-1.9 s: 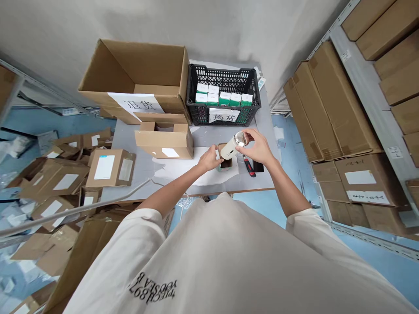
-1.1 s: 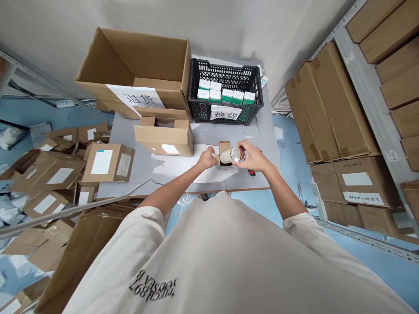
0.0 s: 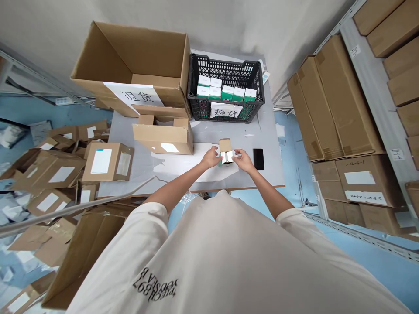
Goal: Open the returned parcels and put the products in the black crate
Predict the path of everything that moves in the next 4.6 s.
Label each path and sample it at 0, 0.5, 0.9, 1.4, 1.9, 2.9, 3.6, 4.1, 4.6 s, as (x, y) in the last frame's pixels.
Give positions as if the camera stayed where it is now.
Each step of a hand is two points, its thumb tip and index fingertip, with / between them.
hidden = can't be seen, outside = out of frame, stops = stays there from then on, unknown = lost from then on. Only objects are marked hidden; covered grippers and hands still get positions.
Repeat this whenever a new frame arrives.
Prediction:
green and white product box: (226, 155) (227, 157) (227, 158) (222, 158) (239, 103) (225, 90) (228, 84) stops
left hand: (221, 159)/(219, 150) (221, 160)/(221, 154) (223, 164)/(225, 157) (215, 156)/(220, 152) (212, 134)/(217, 129) (211, 127)/(214, 123) (194, 131)/(198, 125) (155, 142)/(153, 134) (144, 145)/(139, 136)
right hand: (233, 157)/(233, 151) (233, 158)/(231, 155) (231, 162)/(229, 158) (225, 166)/(225, 160) (242, 109)/(249, 99) (223, 91)/(223, 89) (212, 96)/(211, 95) (182, 142)/(187, 139) (181, 139)/(184, 136)

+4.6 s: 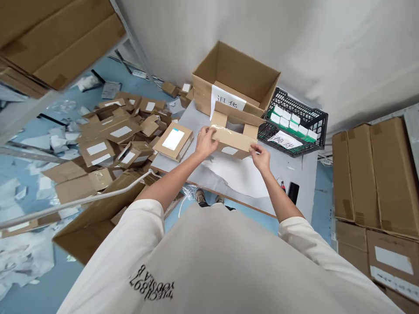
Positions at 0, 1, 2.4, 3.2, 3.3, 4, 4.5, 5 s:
open cardboard shipping box: (234, 135) (119, 122) hidden hidden hidden hidden hidden hidden
left hand: (217, 141)/(217, 132) (142, 156)/(129, 141) (262, 179)/(264, 172) (265, 177)/(267, 171) (266, 176)/(267, 170) (267, 176)/(269, 171) (266, 172)/(267, 166) (235, 158)/(237, 150)
right hand: (249, 148)/(249, 146) (169, 143)/(171, 130) (282, 192)/(290, 193) (288, 194)/(292, 193) (288, 198)/(291, 193) (294, 197)/(293, 195) (286, 187)/(284, 183) (259, 169)/(257, 164)

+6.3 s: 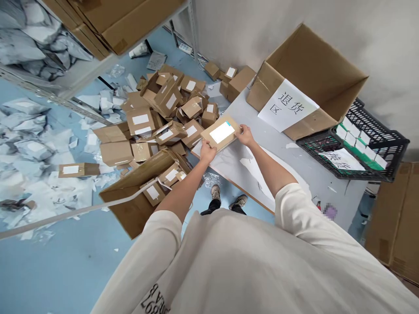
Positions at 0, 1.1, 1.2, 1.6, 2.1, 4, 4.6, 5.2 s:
small taped cardboard parcel with white labels: (221, 133) (292, 180) (292, 183) (290, 183) (296, 184) (291, 186) (296, 186) (295, 190)
right hand: (235, 134)/(238, 126) (298, 195)/(301, 191) (297, 197)/(299, 193) (308, 188)/(310, 182) (315, 187)/(313, 184) (299, 194)/(305, 186) (315, 190)/(314, 189) (310, 198)/(304, 197)

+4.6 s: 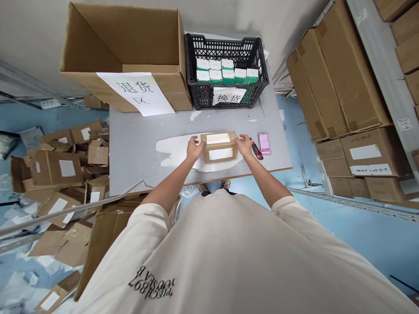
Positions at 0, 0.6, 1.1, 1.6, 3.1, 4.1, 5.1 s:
small taped cardboard parcel with white labels: (219, 147) (221, 151) (225, 143) (218, 138) (208, 142) (214, 144) (214, 145)
red and black utility knife: (256, 149) (256, 149) (256, 149) (256, 149) (256, 149) (256, 149) (254, 139)
left hand: (204, 141)/(198, 137) (209, 154)/(204, 145) (211, 150)/(209, 139) (214, 141)/(211, 136) (199, 143)/(198, 137) (201, 153)/(203, 149) (202, 159)/(205, 155)
right hand: (235, 137)/(238, 136) (235, 148)/(236, 149) (240, 139)/(240, 139) (223, 140)/(221, 135) (215, 143)/(214, 140) (241, 147)/(241, 145) (252, 136)/(252, 137)

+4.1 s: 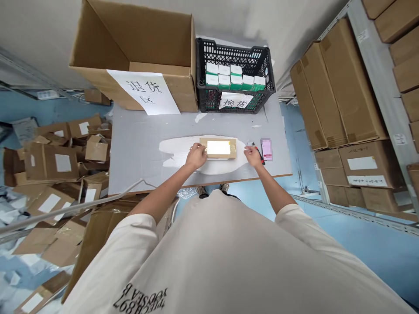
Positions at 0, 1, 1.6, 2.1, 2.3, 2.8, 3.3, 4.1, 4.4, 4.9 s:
red and black utility knife: (260, 156) (259, 144) (212, 151) (208, 151) (209, 150) (222, 149) (237, 148) (257, 148) (258, 151) (252, 150)
left hand: (205, 156)/(207, 151) (206, 161)/(208, 158) (204, 165)/(211, 160) (205, 164)/(210, 162) (204, 164)/(210, 162) (203, 161)/(206, 162) (205, 161)/(206, 161) (218, 157)/(219, 151) (225, 158)/(228, 149) (221, 160)/(224, 150)
right hand: (244, 151)/(244, 149) (256, 142)/(256, 143) (218, 150)/(216, 148) (218, 150)/(215, 148) (219, 150)/(217, 149) (232, 148)/(231, 149) (242, 149)/(240, 149) (258, 150)/(254, 150) (256, 154)/(253, 153) (250, 152)/(247, 153)

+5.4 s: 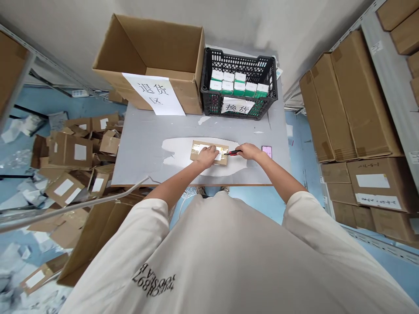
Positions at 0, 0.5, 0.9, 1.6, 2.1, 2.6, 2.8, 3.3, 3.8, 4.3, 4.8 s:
red and black utility knife: (235, 153) (240, 163) (242, 163) (238, 162) (236, 160) (236, 160) (236, 158) (236, 157) (239, 148) (218, 147) (221, 154)
left hand: (212, 163)/(217, 155) (212, 163)/(218, 155) (214, 161)/(218, 153) (214, 151)/(219, 145) (214, 151)/(219, 143) (214, 152)/(219, 143) (214, 153)/(220, 143) (214, 153)/(219, 144) (216, 155)/(219, 147) (203, 161)/(204, 161) (205, 152)/(207, 148)
right hand: (238, 155)/(238, 156) (236, 164)/(238, 167) (237, 160)/(240, 163) (238, 164)/(236, 159) (236, 163)/(235, 158) (237, 162)/(235, 157) (236, 162)/(235, 157) (237, 159)/(236, 155) (238, 151)/(239, 146) (220, 151)/(218, 147) (221, 158)/(222, 155)

